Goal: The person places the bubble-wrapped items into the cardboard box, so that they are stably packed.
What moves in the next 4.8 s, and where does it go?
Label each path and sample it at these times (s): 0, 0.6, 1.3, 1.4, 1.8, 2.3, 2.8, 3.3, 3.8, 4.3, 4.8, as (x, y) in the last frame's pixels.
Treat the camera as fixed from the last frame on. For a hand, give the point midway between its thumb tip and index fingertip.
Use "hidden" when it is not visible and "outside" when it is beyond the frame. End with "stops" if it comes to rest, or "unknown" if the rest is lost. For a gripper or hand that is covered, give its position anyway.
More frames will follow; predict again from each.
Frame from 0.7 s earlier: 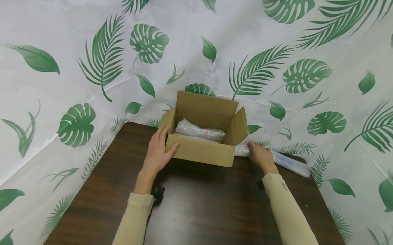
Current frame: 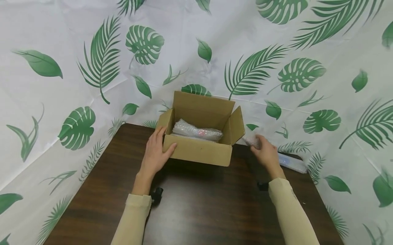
bubble-wrapped pale pink item: (256, 142) (267, 118) (238, 98) (227, 101) (196, 117) (191, 129) (192, 131) stops
right hand: (255, 141) (271, 119) (243, 101) (232, 102) (199, 120) (194, 130) (195, 133) (200, 130) (236, 130) (274, 147) (275, 159)

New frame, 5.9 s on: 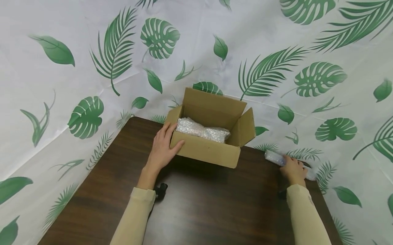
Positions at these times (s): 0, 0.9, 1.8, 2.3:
long bubble-wrapped blue item: (290, 165) (284, 157) (289, 118) (251, 100)
right hand: (285, 162) (282, 157) (284, 120) (249, 100)

